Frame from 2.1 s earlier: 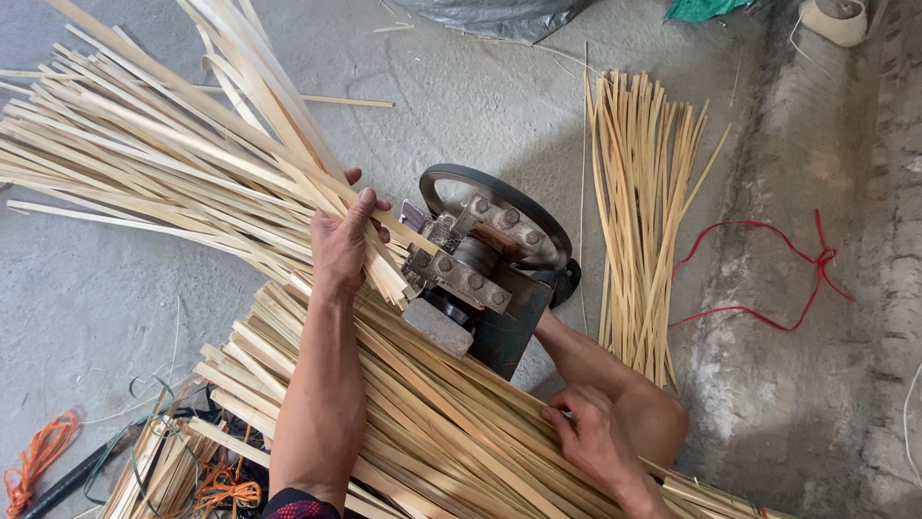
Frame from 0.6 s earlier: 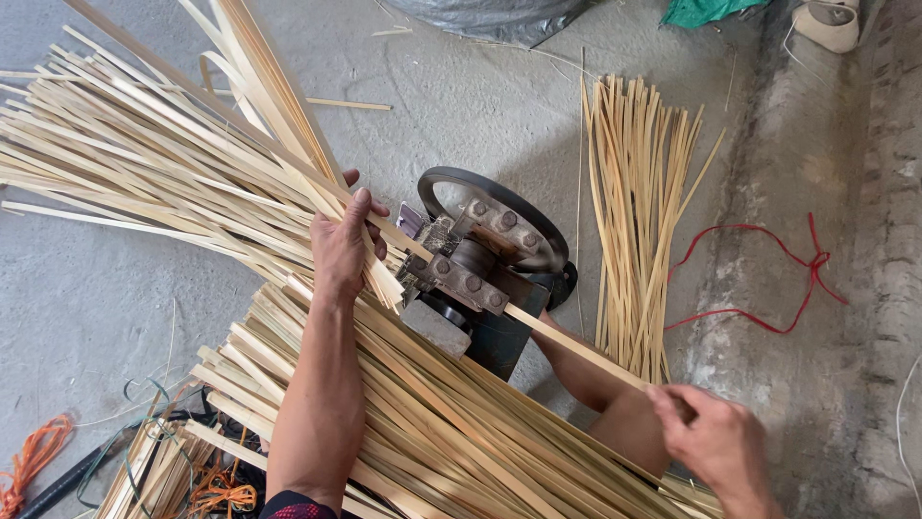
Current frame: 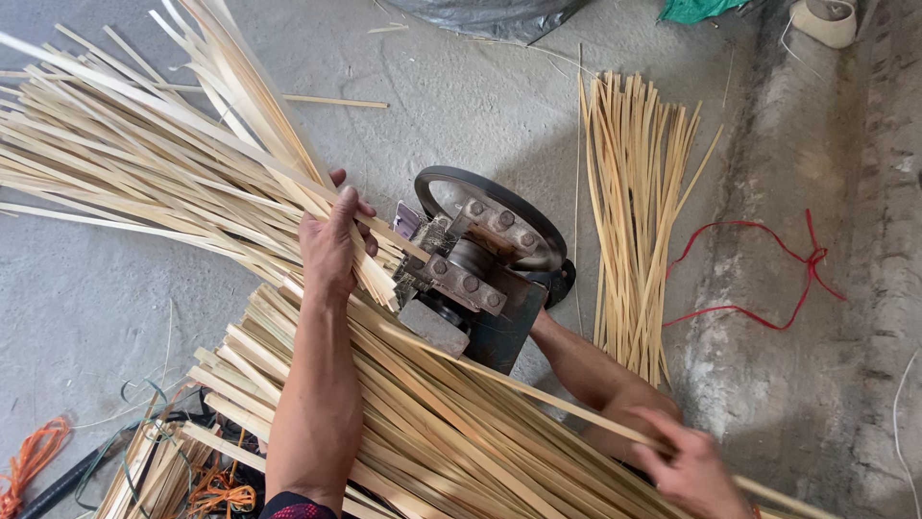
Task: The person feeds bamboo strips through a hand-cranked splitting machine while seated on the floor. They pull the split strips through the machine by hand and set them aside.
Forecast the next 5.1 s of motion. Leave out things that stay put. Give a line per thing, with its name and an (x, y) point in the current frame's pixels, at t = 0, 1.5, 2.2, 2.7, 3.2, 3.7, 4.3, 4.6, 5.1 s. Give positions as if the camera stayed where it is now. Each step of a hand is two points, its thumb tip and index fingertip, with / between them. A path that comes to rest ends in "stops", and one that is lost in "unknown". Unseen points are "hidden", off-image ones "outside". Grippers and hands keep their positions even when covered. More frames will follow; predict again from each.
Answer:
thick bunch of split bamboo strips: (281, 144) (290, 146) (276, 148) (225, 154) (280, 142) (294, 140) (275, 143) (241, 159) (259, 158)
bamboo strip: (619, 430) (237, 143) (212, 143) hidden hidden hidden hidden hidden hidden
bamboo strip: hidden hidden (595, 435) (709, 419) (631, 378) (301, 176) (246, 160) hidden hidden
bamboo strip: hidden hidden hidden hidden hidden hidden (599, 441) (694, 435) (704, 419)
left hand: (351, 190)/(342, 173) (362, 194)/(348, 172) (345, 189)/(331, 171) (287, 179)/(296, 166) (356, 192)/(352, 190) (364, 190)/(363, 186) (336, 187)/(343, 182) (309, 184)/(324, 182) (326, 186)/(325, 180)
right hand: (632, 449)/(628, 422) (545, 418)/(544, 412) (598, 446)/(602, 436) (744, 445)/(759, 434) (688, 405)/(706, 413) (588, 398)/(593, 389) (600, 450)/(608, 429) (717, 452)/(720, 436) (716, 429)/(727, 422)

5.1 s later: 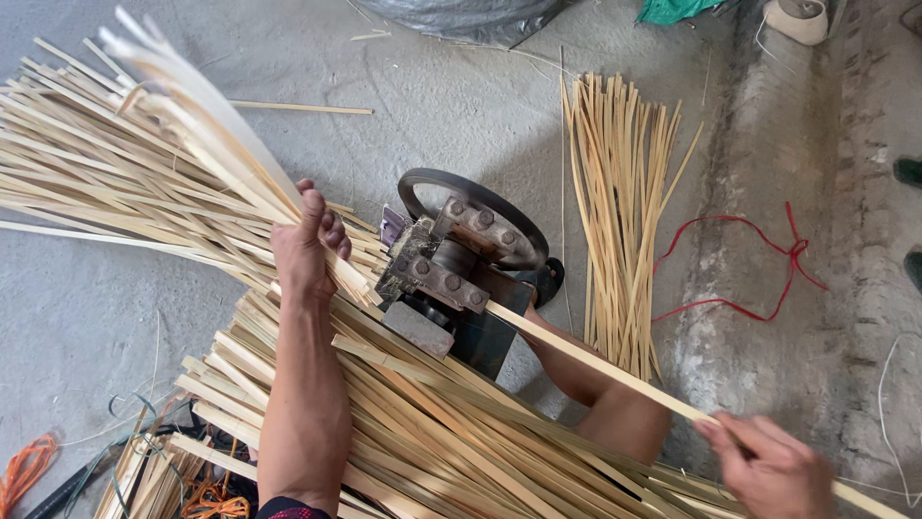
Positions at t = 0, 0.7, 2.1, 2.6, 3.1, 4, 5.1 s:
thick bunch of split bamboo strips: (245, 166) (286, 142) (229, 155) (277, 139) (288, 140) (234, 156) (274, 145)
bamboo strip: (691, 414) (387, 241) hidden hidden hidden hidden hidden
bamboo strip: hidden hidden (705, 420) (547, 327) (293, 182) hidden hidden
bamboo strip: hidden hidden hidden hidden hidden (691, 413) (208, 134)
left hand: (313, 193)/(313, 187) (367, 205)/(355, 182) (310, 188)/(303, 175) (355, 198)/(333, 176) (357, 198)/(339, 173) (300, 179)/(311, 190) (363, 206)/(341, 183)
right hand: (703, 423)/(714, 416) (675, 398)/(692, 402) (660, 402)/(670, 391) (639, 377)/(663, 387) (538, 411)/(546, 394) (720, 431)/(732, 433) (593, 402)/(605, 400)

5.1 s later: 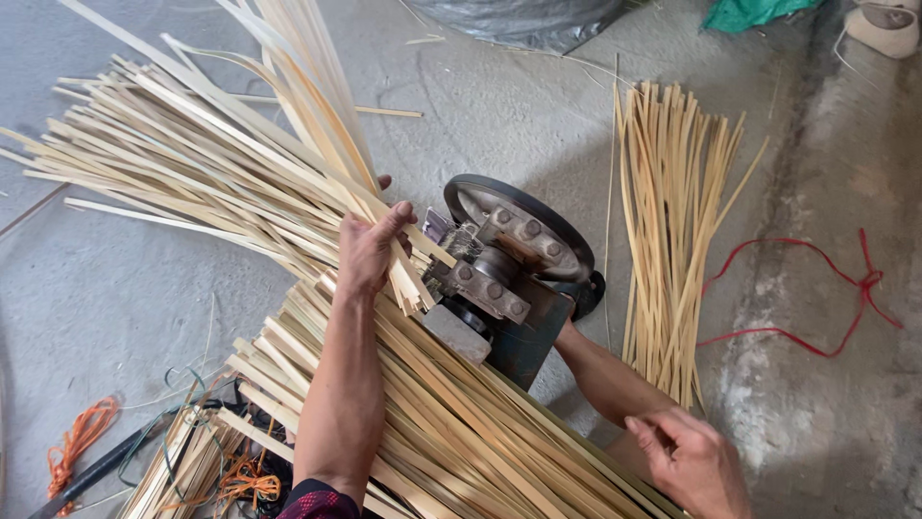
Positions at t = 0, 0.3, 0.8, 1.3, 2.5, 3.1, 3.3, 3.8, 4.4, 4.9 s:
thick bunch of split bamboo strips: (331, 144) (338, 146) (470, 25) (809, 132) (775, 255) hidden hidden hidden hidden hidden
bamboo strip: hidden hidden hidden hidden hidden (732, 427) (740, 417) (641, 362) (339, 165) (271, 122)
left hand: (409, 205)/(390, 182) (393, 188)/(386, 179) outside/(506, 12) (871, 194)/(848, 212) (481, 355)/(480, 330) (397, 202)/(396, 198) (391, 192)/(392, 187) (383, 181)/(393, 177) (378, 175)/(389, 169) (327, 159)/(333, 142)
right hand: (630, 419)/(644, 418) (616, 427)/(630, 424) (582, 442)/(591, 433) (561, 467)/(572, 461) (578, 419)/(583, 411) (775, 454)/(778, 447) (770, 435)/(781, 434) (672, 386)/(693, 401) (546, 399)/(547, 387) (653, 423)/(661, 405)

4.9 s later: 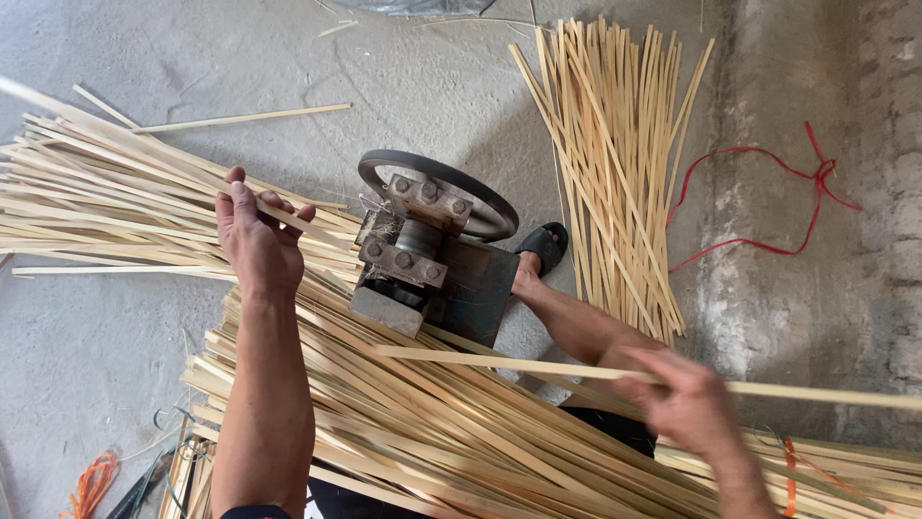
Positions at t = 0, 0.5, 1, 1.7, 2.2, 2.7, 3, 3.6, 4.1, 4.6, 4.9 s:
thin bunch of split bamboo strips: hidden (194, 146) (234, 138) (243, 143) (211, 168) (219, 153) (244, 155) (251, 160) (227, 161) (232, 160) (198, 169)
bamboo strip: (663, 379) (700, 349) (616, 330) (252, 184) (191, 177) hidden hidden hidden hidden hidden hidden
bamboo strip: hidden hidden hidden hidden (677, 377) (682, 359) (603, 334) (170, 159) (190, 178) hidden hidden
bamboo strip: hidden hidden hidden hidden hidden hidden hidden hidden (564, 390) (680, 394) (716, 362)
left hand: (237, 188)/(242, 169) (271, 193)/(290, 197) (306, 193)/(317, 195) (300, 193)/(322, 190) (240, 192)/(270, 181) (285, 190)/(303, 200) (295, 195)/(315, 199) (299, 193)/(318, 194) (282, 185)/(294, 193) (274, 184)/(295, 180) (227, 191)/(260, 177)
right hand: (623, 378)/(630, 359) (713, 357)/(725, 344) (623, 331)/(649, 347) (532, 360)/(540, 350) (690, 388)/(703, 381) (640, 353)/(658, 353) (632, 342)/(663, 356) (512, 386)/(513, 384) (538, 397)/(551, 378) (682, 396)/(682, 393) (754, 372)/(768, 375)

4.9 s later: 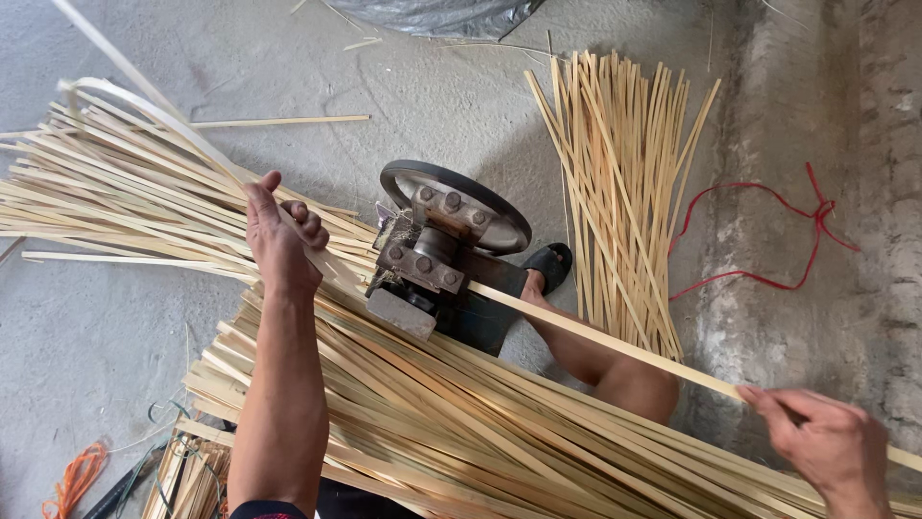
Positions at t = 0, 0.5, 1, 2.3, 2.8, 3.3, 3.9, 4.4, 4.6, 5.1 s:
thin bunch of split bamboo strips: (223, 166) (262, 157) (272, 159) (236, 168) (273, 164) (282, 166) (239, 171) (239, 173) (268, 172) (266, 174)
bamboo strip: (713, 383) (610, 344) (290, 194) hidden hidden hidden hidden hidden hidden hidden
bamboo strip: hidden hidden hidden (694, 377) (579, 332) (261, 183) (179, 166) hidden hidden hidden
bamboo strip: hidden hidden hidden hidden hidden hidden (630, 401) (686, 380) (623, 346) (356, 229)
left hand: (250, 189)/(281, 177) (317, 192)/(331, 205) (316, 195)/(337, 201) (260, 186)/(292, 188) (320, 188)/(332, 195) (321, 188)/(338, 193) (275, 189)/(301, 190) (298, 189)/(304, 197) (320, 192)/(331, 200) (308, 193)/(332, 198)
right hand: (750, 395)/(764, 399) (639, 359)/(661, 367) (581, 364)/(594, 355) (692, 374)/(694, 370) (634, 351)/(661, 368) (547, 391)/(552, 379) (647, 410)/(632, 404) (634, 365)/(640, 355) (616, 344)/(632, 353) (610, 347)/(629, 358)

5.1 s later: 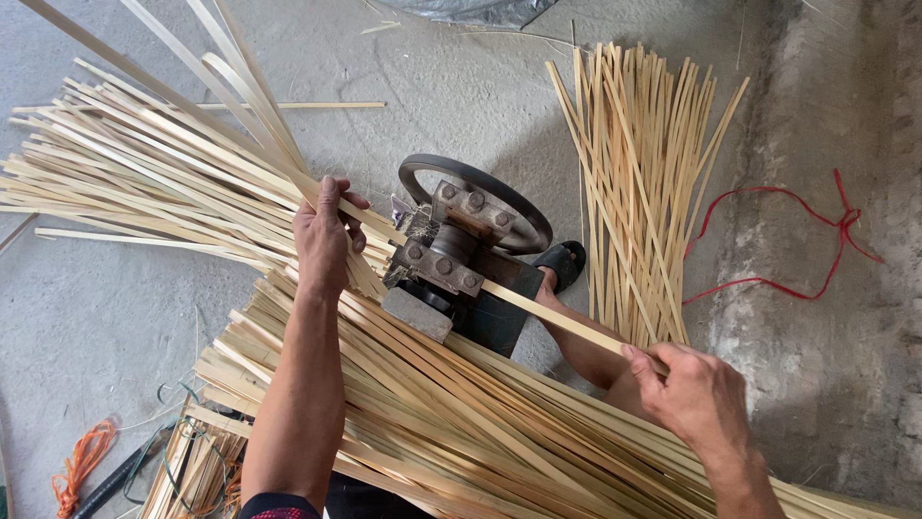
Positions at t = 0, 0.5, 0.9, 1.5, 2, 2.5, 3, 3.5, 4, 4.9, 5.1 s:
thin bunch of split bamboo strips: (285, 159) (285, 159) (278, 155) (248, 155) (284, 159) (286, 158) (271, 158) (229, 162) (276, 157) (281, 156) (271, 156)
bamboo strip: (375, 221) (208, 140) (249, 166) hidden hidden hidden hidden hidden hidden hidden hidden
bamboo strip: hidden hidden (607, 420) (713, 384) (619, 349) (282, 170) (221, 158) hidden hidden hidden hidden
bamboo strip: hidden hidden hidden hidden hidden hidden (674, 415) (720, 384) (646, 367) (222, 142) (230, 157)
left hand: (327, 180)/(351, 187) (327, 178)/(346, 185) (319, 177)/(340, 184) (278, 176)/(311, 179) (337, 179)/(345, 188) (335, 179)/(345, 187) (312, 175)/(333, 180) (264, 170)/(295, 168) (334, 183)/(335, 187) (331, 178)/(341, 183) (324, 179)/(332, 182)
right hand: (625, 354)/(644, 366) (560, 416)/(565, 410) (595, 424)/(592, 415) (650, 375)/(666, 361) (619, 354)/(642, 361) (564, 374)/(572, 369) (628, 404)/(629, 397) (735, 390)/(748, 389) (661, 369)/(686, 384) (549, 412)/(553, 404) (560, 425)/(566, 403)

